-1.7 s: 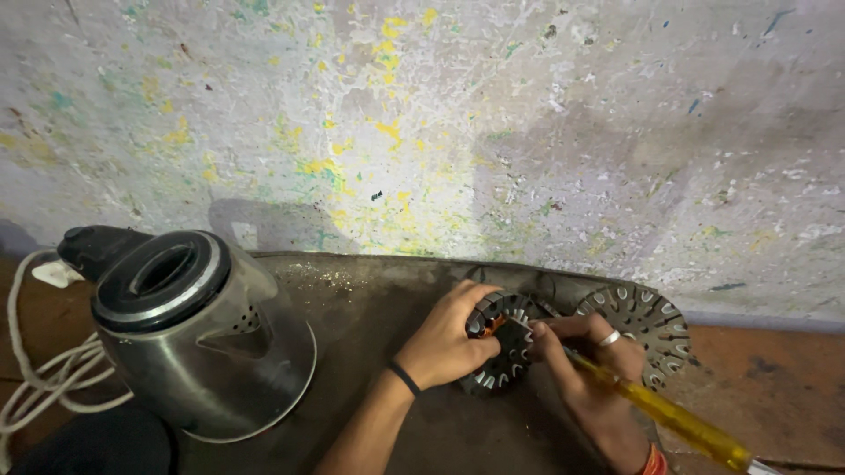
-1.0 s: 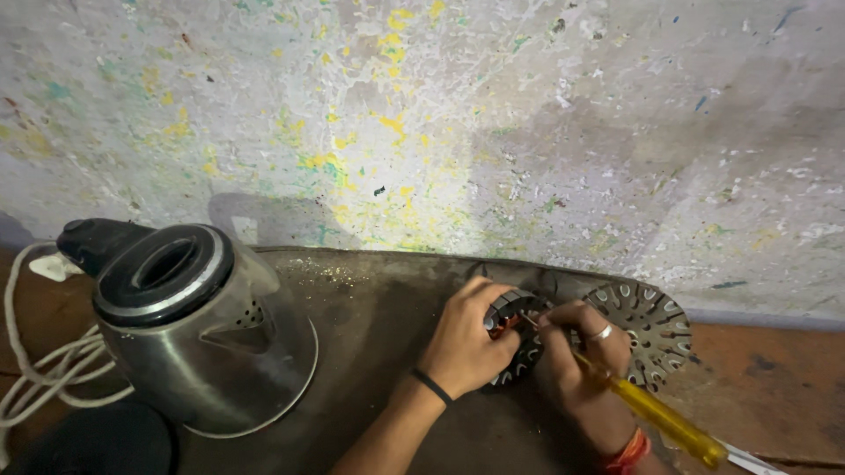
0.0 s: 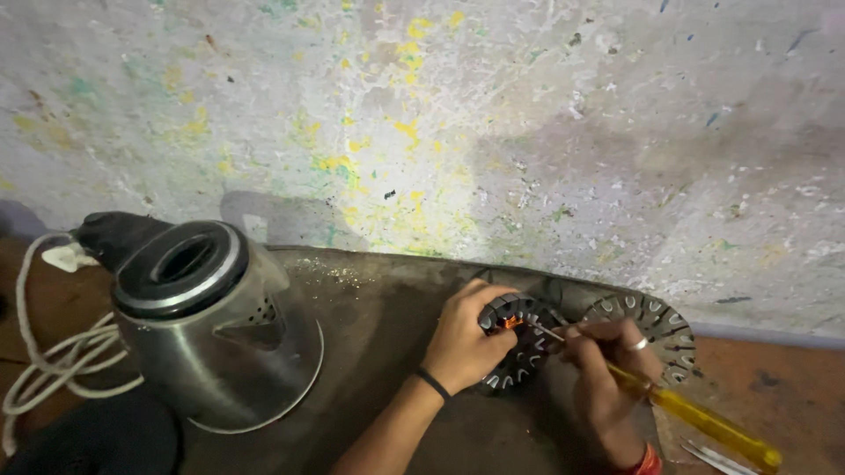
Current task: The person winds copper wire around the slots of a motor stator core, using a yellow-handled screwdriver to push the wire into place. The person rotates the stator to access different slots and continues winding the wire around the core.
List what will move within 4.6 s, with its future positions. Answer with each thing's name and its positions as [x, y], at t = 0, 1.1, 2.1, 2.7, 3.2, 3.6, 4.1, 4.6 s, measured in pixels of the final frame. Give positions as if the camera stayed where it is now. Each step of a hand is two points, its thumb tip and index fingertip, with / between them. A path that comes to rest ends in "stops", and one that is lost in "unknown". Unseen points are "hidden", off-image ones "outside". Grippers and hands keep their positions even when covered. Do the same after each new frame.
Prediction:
stator core with copper windings: [512, 343] [503, 345] [503, 346] [508, 345] [523, 361] [524, 361] [504, 351] [499, 351]
yellow-handled screwdriver: [650, 391] [719, 363] [620, 380] stops
thin copper wire: [511, 323] hidden [501, 377] [543, 388] [546, 358] [539, 392] [525, 390] [524, 404]
left hand: [506, 330]/[513, 296] [519, 320]/[503, 303] [516, 336]/[495, 311] [511, 347]/[511, 308] [525, 354]/[553, 291] [536, 346]/[552, 322] [503, 315]/[506, 304] [496, 307]/[489, 325]
right hand: [578, 329]/[585, 333] [621, 317]/[610, 320] [488, 423]/[496, 422] [551, 415]/[545, 408] [568, 323]/[553, 300] [563, 324]/[534, 319] [575, 317]/[570, 308] [523, 399]/[523, 399]

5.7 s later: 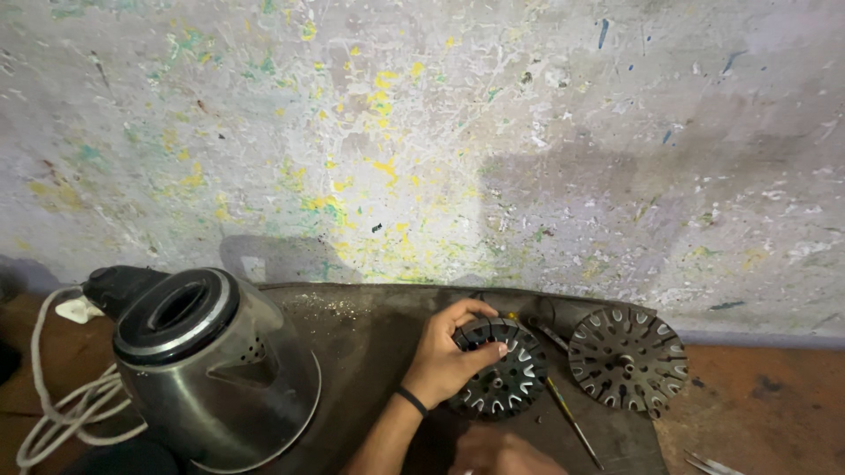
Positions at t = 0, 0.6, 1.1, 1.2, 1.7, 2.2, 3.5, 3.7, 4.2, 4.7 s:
thin copper wire: [483, 416] [490, 403] [502, 398] [514, 390] [523, 382] [528, 409] [511, 420] [515, 424] [524, 432] [511, 391]
left hand: [500, 351]/[496, 320] [498, 349]/[505, 317] [490, 363]/[501, 365] [480, 361]/[496, 362] [502, 372]/[525, 344] [500, 369]/[520, 336] [480, 337]/[488, 325] [484, 335]/[486, 326] [492, 339]/[490, 341] [506, 348]/[501, 330]
right hand: outside [503, 428]/[486, 415] [514, 455]/[505, 444] [536, 405]/[530, 397] [555, 353]/[537, 334] [546, 342]/[529, 335] [507, 368]/[508, 355] [506, 367]/[512, 353] [524, 394]/[512, 381] [510, 418]/[506, 409]

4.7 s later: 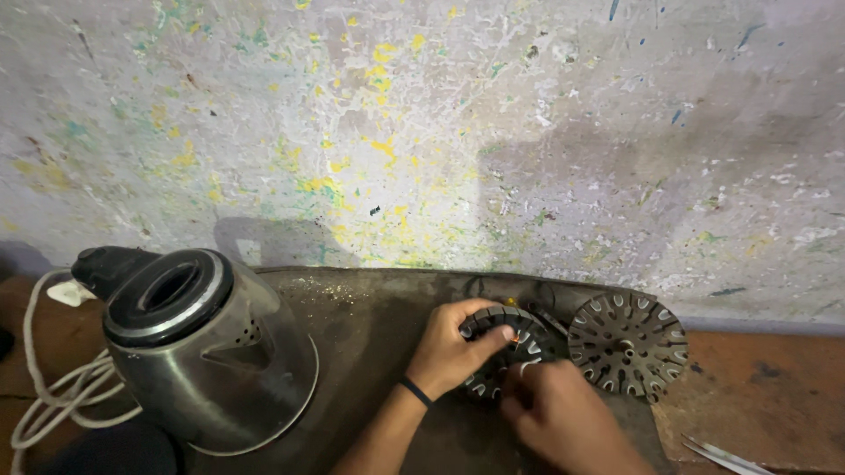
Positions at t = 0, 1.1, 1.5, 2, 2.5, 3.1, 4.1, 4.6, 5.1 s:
thin copper wire: [512, 376] [514, 406] [485, 395] [533, 383] [535, 400] [535, 401] [534, 422] [527, 418] [522, 434]
left hand: [508, 333]/[502, 315] [506, 330]/[503, 306] [491, 336]/[515, 329] [486, 333]/[511, 315] [498, 337]/[534, 310] [498, 343]/[527, 326] [495, 339]/[516, 299] [495, 342]/[514, 304] [498, 326]/[504, 299]
right hand: [511, 403]/[506, 394] [511, 453]/[520, 472] [468, 443]/[468, 438] [540, 331]/[538, 328] [549, 320]/[545, 319] [547, 310]/[546, 309] [519, 339]/[526, 325] [519, 344]/[527, 336] [512, 359]/[519, 350]

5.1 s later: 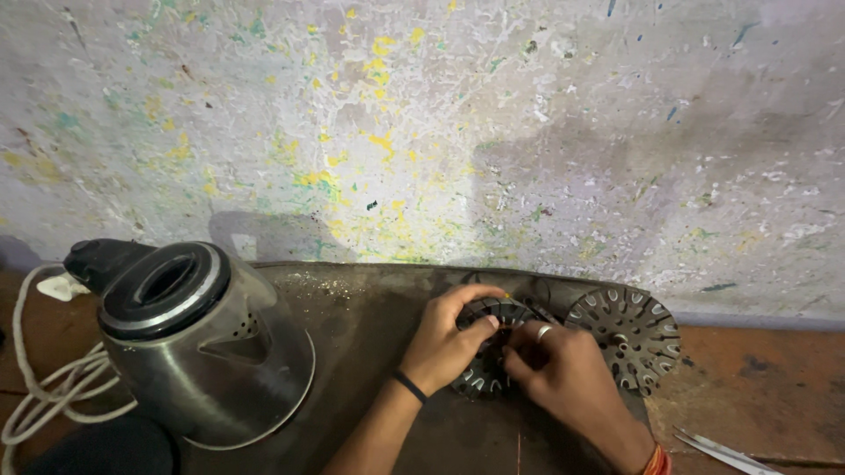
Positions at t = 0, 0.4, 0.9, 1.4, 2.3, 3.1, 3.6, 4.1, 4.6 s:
thin copper wire: [519, 429] [532, 430] [519, 378] [528, 417] [528, 417] [524, 377] [513, 358] [499, 375] [465, 332]
left hand: [495, 322]/[501, 295] [499, 318]/[501, 298] [500, 321]/[500, 299] [491, 320]/[502, 294] [489, 318]/[509, 296] [489, 310]/[494, 320] [501, 334]/[505, 301] [493, 327]/[494, 299] [491, 300]/[481, 302]
right hand: [509, 354]/[516, 346] [524, 355]/[528, 352] [522, 374]/[517, 375] [528, 344]/[529, 334] [529, 342]/[531, 332] [525, 359]/[519, 346] [504, 385]/[503, 377] [486, 406]/[506, 412] [557, 376]/[565, 371]

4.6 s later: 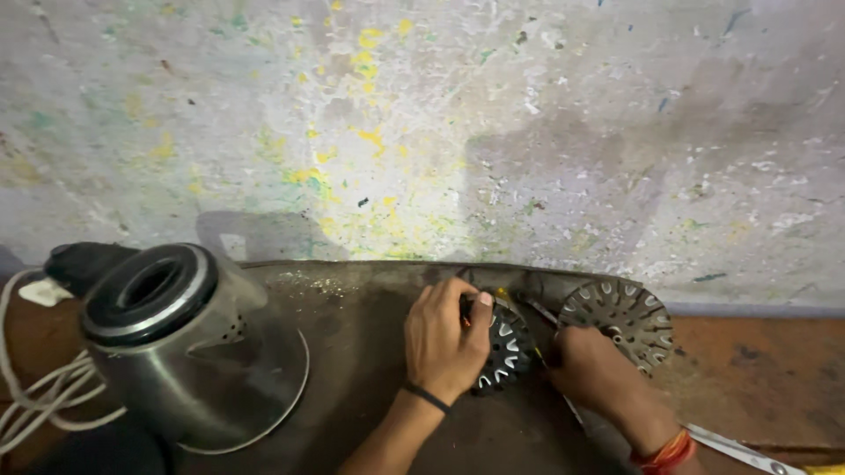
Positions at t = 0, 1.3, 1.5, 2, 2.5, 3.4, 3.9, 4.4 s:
stator core with copper windings: [490, 346] [431, 371] [435, 375] [446, 389] [438, 381] [447, 378] [466, 361] [470, 359]
yellow-handled screwdriver: [541, 360] [566, 325] [567, 318] [564, 294] [577, 324] [572, 367] [548, 317] [537, 377]
thin copper wire: [469, 321] [469, 321] [469, 321] [469, 321] [469, 321] [469, 321] [469, 321] [493, 379]
left hand: [481, 297]/[471, 300] [442, 305]/[444, 326] [454, 311]/[454, 329] [471, 328]/[479, 341] [463, 318]/[460, 336] [451, 308]/[455, 323] [458, 288]/[444, 312] [477, 342]/[478, 327]
right hand: [549, 371]/[557, 365] [518, 327]/[516, 315] [528, 323]/[517, 309] [520, 315]/[509, 318] [523, 329]/[507, 333] [506, 348]/[496, 349] [543, 323]/[561, 335] [500, 380]/[489, 356]

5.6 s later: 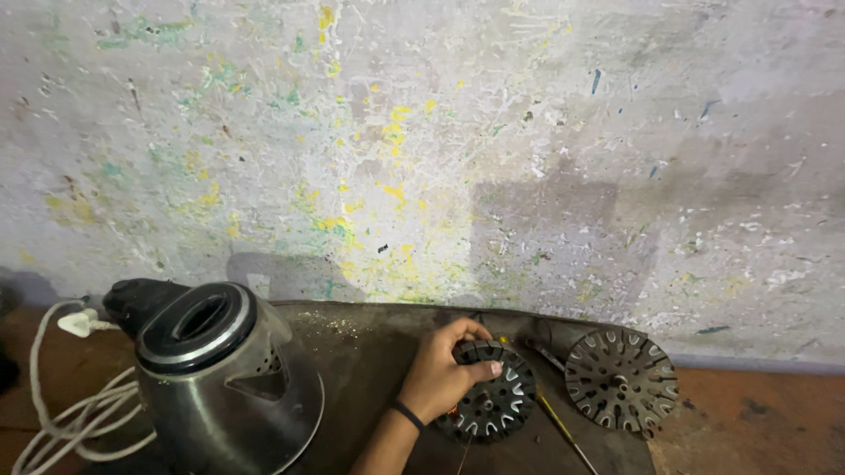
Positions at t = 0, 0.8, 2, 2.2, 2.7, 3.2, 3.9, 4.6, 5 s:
thin copper wire: [469, 445] [503, 392] [520, 438] [511, 436] [497, 421] [542, 433] [522, 447] [527, 438] [501, 427]
left hand: [497, 370]/[489, 344] [499, 391]/[504, 343] [507, 377]/[521, 355] [498, 361]/[507, 344] [498, 352]/[496, 341] [497, 358]/[507, 345] [478, 345]/[493, 336] [491, 361]/[493, 355] [491, 360]/[495, 352]
right hand: outside [518, 417]/[505, 409] [547, 355]/[541, 352] [532, 385]/[537, 399] [512, 465]/[505, 463] [534, 354]/[529, 352] [505, 378]/[517, 367] [504, 410]/[509, 416] [501, 453]/[502, 449]

